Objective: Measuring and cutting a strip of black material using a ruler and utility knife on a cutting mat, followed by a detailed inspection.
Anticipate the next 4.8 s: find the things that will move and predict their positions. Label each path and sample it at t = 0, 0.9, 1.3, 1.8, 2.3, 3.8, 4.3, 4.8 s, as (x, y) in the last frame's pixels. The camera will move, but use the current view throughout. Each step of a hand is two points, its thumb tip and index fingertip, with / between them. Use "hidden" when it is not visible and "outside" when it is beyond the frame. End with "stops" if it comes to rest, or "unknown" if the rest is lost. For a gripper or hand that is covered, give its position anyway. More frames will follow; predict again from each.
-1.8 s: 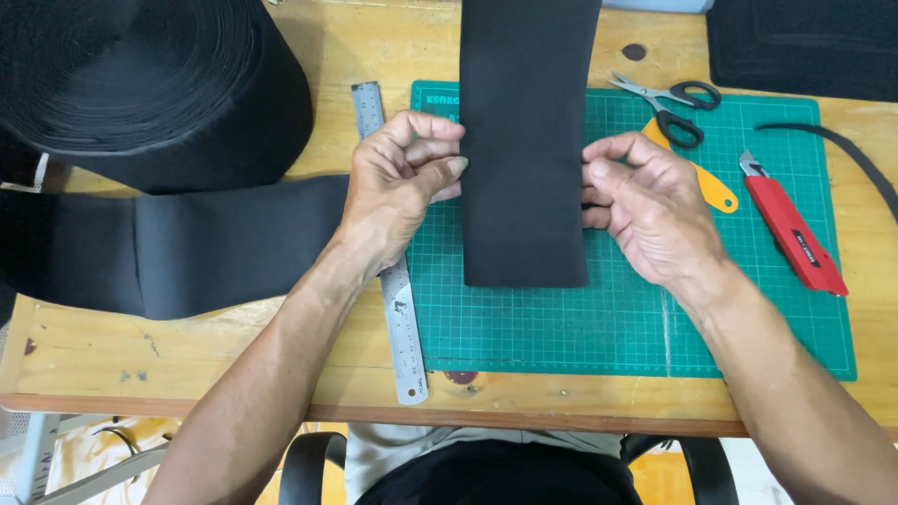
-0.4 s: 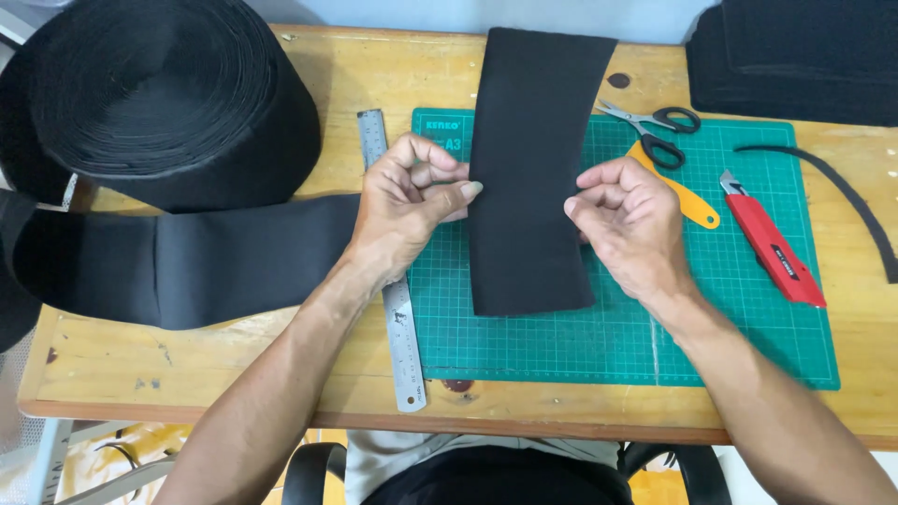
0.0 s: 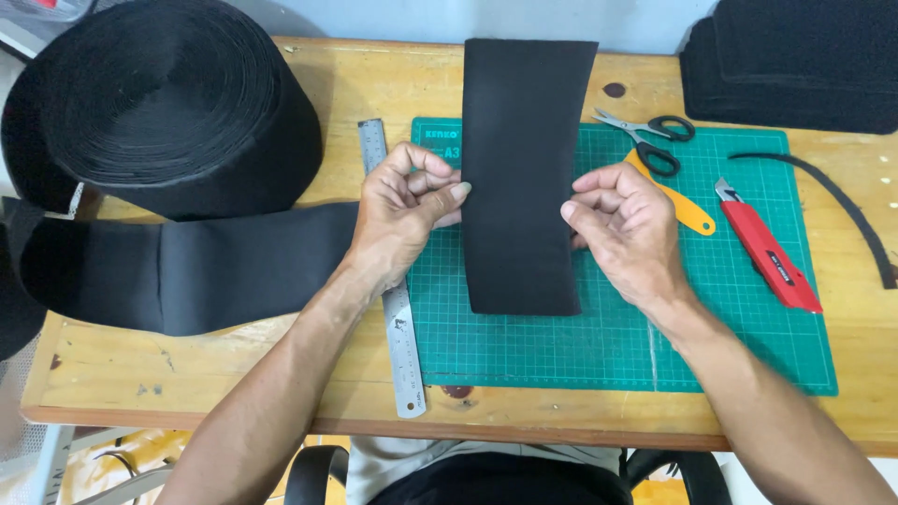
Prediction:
rectangular black fabric piece: (522, 180) (532, 170) (530, 205) (506, 207) (507, 219) (493, 226) (490, 227) (487, 220)
left hand: (462, 187)/(447, 174) (466, 184)/(458, 156) (481, 210)/(473, 177) (465, 196)/(418, 146) (445, 190)/(423, 152) (435, 162)/(418, 129) (419, 145)/(408, 140) (424, 154)/(402, 136)
right hand: (568, 207)/(575, 186) (582, 203)/(580, 178) (614, 192)/(601, 171) (572, 203)/(591, 176) (546, 232)/(567, 197) (540, 250)/(525, 221) (537, 250)/(522, 220) (532, 248)/(545, 221)

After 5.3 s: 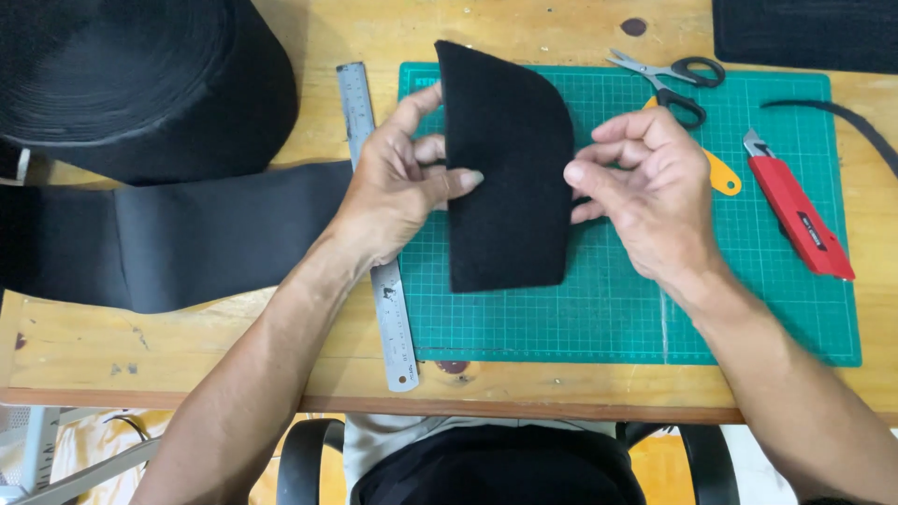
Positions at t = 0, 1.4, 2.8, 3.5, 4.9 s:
rectangular black fabric piece: (508, 168) (509, 135) (521, 169) (534, 183) (489, 161)
left hand: (478, 181)/(456, 84) (472, 209)/(439, 71) (452, 222)/(466, 97) (466, 228)/(464, 82) (413, 93)/(428, 86)
right hand: (568, 169)/(596, 139) (558, 185)/(572, 175) (598, 152)/(619, 111) (609, 140)/(606, 115) (569, 180)/(550, 175)

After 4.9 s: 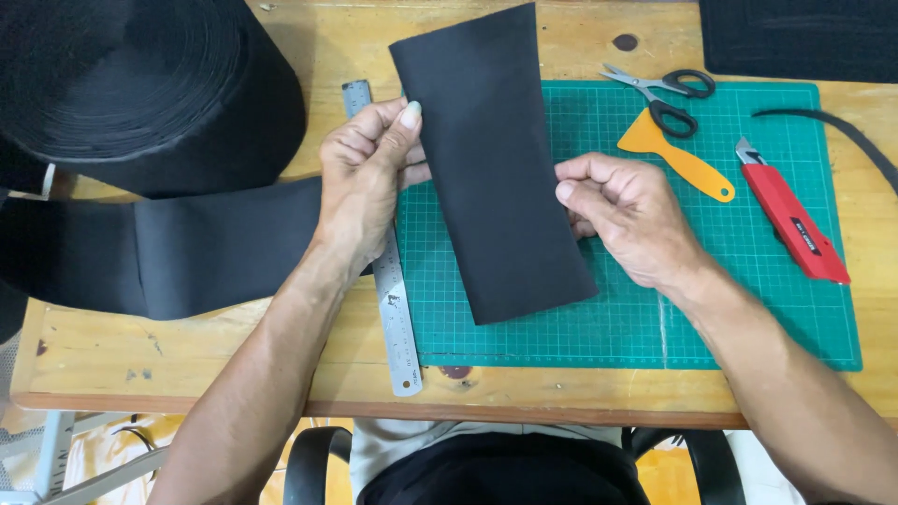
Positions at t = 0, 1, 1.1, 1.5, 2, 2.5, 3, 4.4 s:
rectangular black fabric piece: (491, 171) (491, 158) (504, 186) (544, 283) (545, 127) (541, 151) stops
left hand: (418, 108)/(432, 102) (407, 116)/(415, 97) (359, 94)/(407, 86) (477, 267)/(493, 234) (467, 187)/(462, 145) (481, 188)/(475, 176) (479, 193)/(480, 181) (470, 166)/(474, 152)
right hand: (568, 189)/(550, 184) (569, 227)/(565, 172) (589, 210)/(573, 174) (599, 230)/(576, 215) (666, 99)/(593, 124) (581, 172)/(588, 139) (590, 163)/(604, 151) (594, 155)/(615, 139)

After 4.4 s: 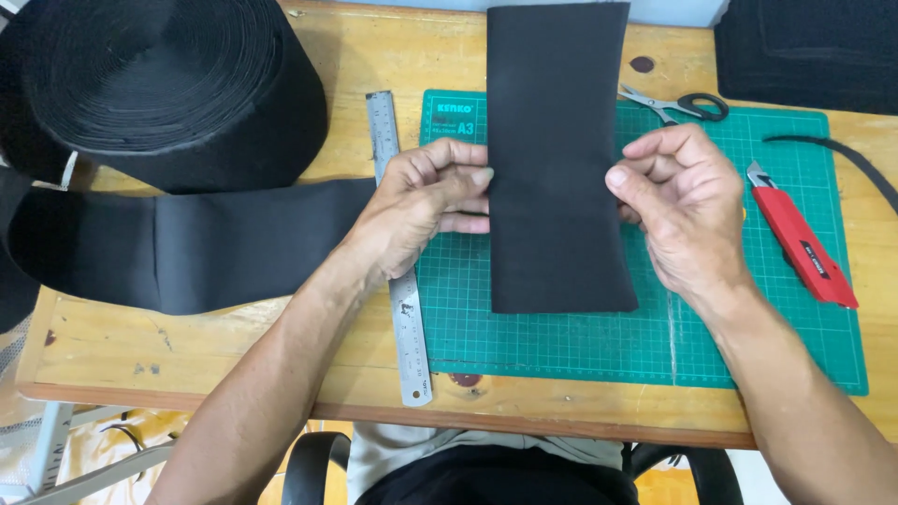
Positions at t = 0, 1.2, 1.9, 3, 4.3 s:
rectangular black fabric piece: (556, 163) (523, 202) (527, 201) (540, 172) (552, 187)
left hand: (489, 175)/(493, 162) (459, 153)/(453, 103) (464, 155)/(455, 101) (496, 193)/(503, 141) (424, 288)/(379, 248)
right hand: (611, 171)/(632, 157) (576, 212)/(594, 180) (579, 209)/(585, 150) (593, 200)/(612, 163) (593, 236)/(591, 212)

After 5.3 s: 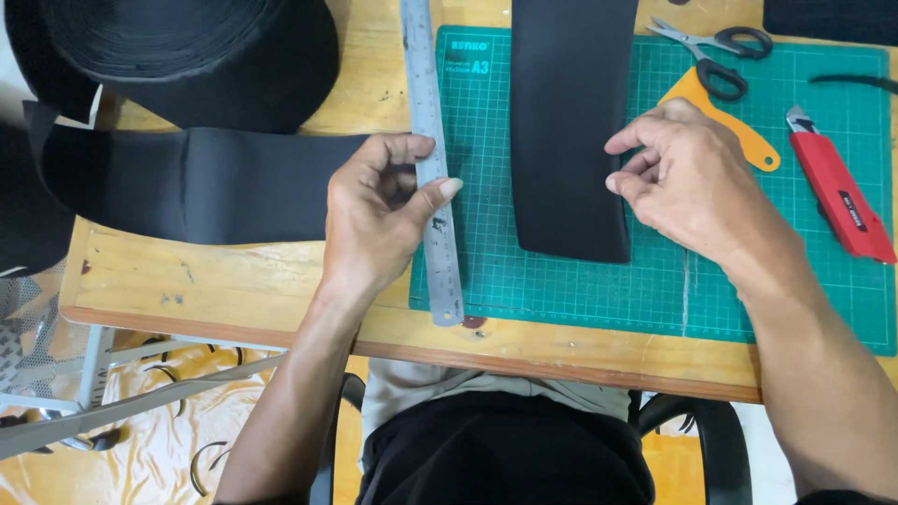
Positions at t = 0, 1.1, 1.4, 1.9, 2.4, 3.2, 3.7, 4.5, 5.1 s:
rectangular black fabric piece: (570, 123) (572, 131) (569, 125) (566, 136) (563, 142) (563, 149) stops
steel ruler: (431, 157) (506, 142) (439, 211) (431, 222) (436, 229) (451, 244) (452, 247) stops
left hand: (454, 183)/(432, 151) (471, 197)/(467, 169) (441, 223)/(461, 204) (433, 231)/(448, 209) (490, 246)/(503, 212) (501, 260)/(514, 232) (500, 262)/(511, 239) (498, 265)/(511, 244) (498, 266)/(514, 246)
right hand: (611, 177)/(610, 157) (611, 179)/(608, 158) (615, 184)/(609, 158) (610, 183)/(604, 156) (607, 182)/(605, 154) (622, 242)/(612, 149) (629, 263)/(604, 159) stops

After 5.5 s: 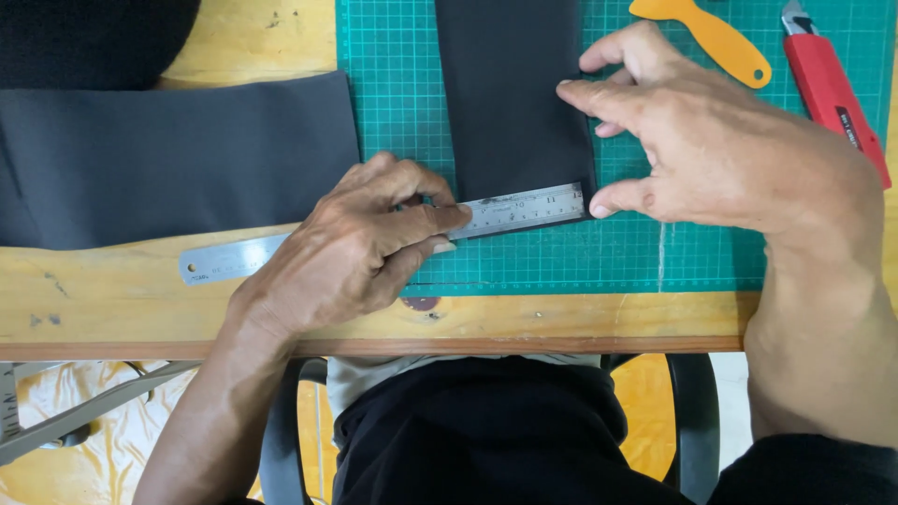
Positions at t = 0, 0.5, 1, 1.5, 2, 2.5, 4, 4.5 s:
rectangular black fabric piece: (515, 81) (515, 82) (514, 91) (513, 95) (513, 96) (513, 96) (514, 101) (515, 88)
right hand: (603, 213)/(571, 87) (583, 207)/(569, 94) (582, 212)/(568, 99) (571, 202)/(564, 89) (570, 203)/(562, 90) (571, 204)/(562, 92) (576, 204)/(567, 89) (578, 211)/(567, 90)

